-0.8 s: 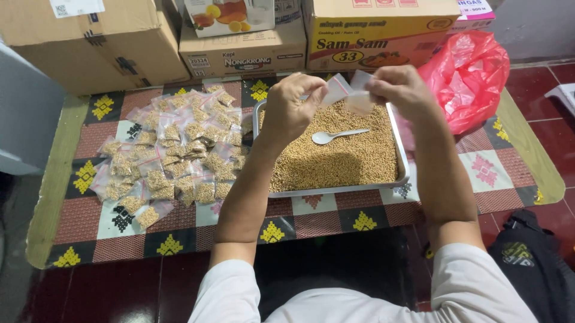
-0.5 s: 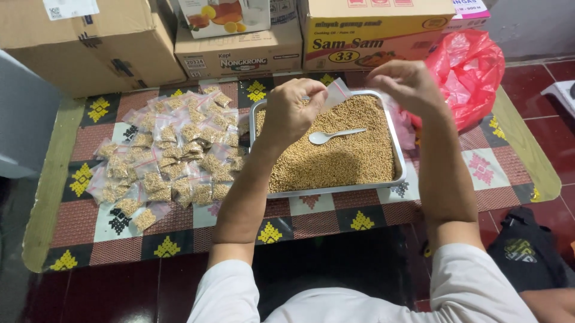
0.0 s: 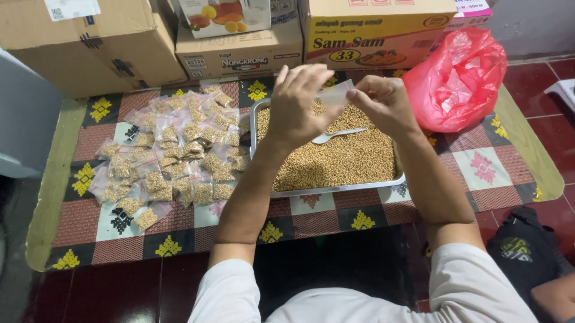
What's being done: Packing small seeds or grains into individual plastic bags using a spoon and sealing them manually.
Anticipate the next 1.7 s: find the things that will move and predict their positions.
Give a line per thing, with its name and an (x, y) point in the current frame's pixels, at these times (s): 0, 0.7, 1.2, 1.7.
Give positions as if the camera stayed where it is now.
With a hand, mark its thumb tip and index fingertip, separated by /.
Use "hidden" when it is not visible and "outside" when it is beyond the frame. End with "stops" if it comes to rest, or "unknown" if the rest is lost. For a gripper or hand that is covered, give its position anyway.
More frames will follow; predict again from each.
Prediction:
left hand: (343, 103)/(334, 79) (345, 105)/(335, 87) (341, 102)/(336, 94) (332, 93)/(332, 109)
right hand: (348, 96)/(352, 104) (344, 98)/(345, 113) (346, 98)/(346, 104) (349, 99)/(343, 98)

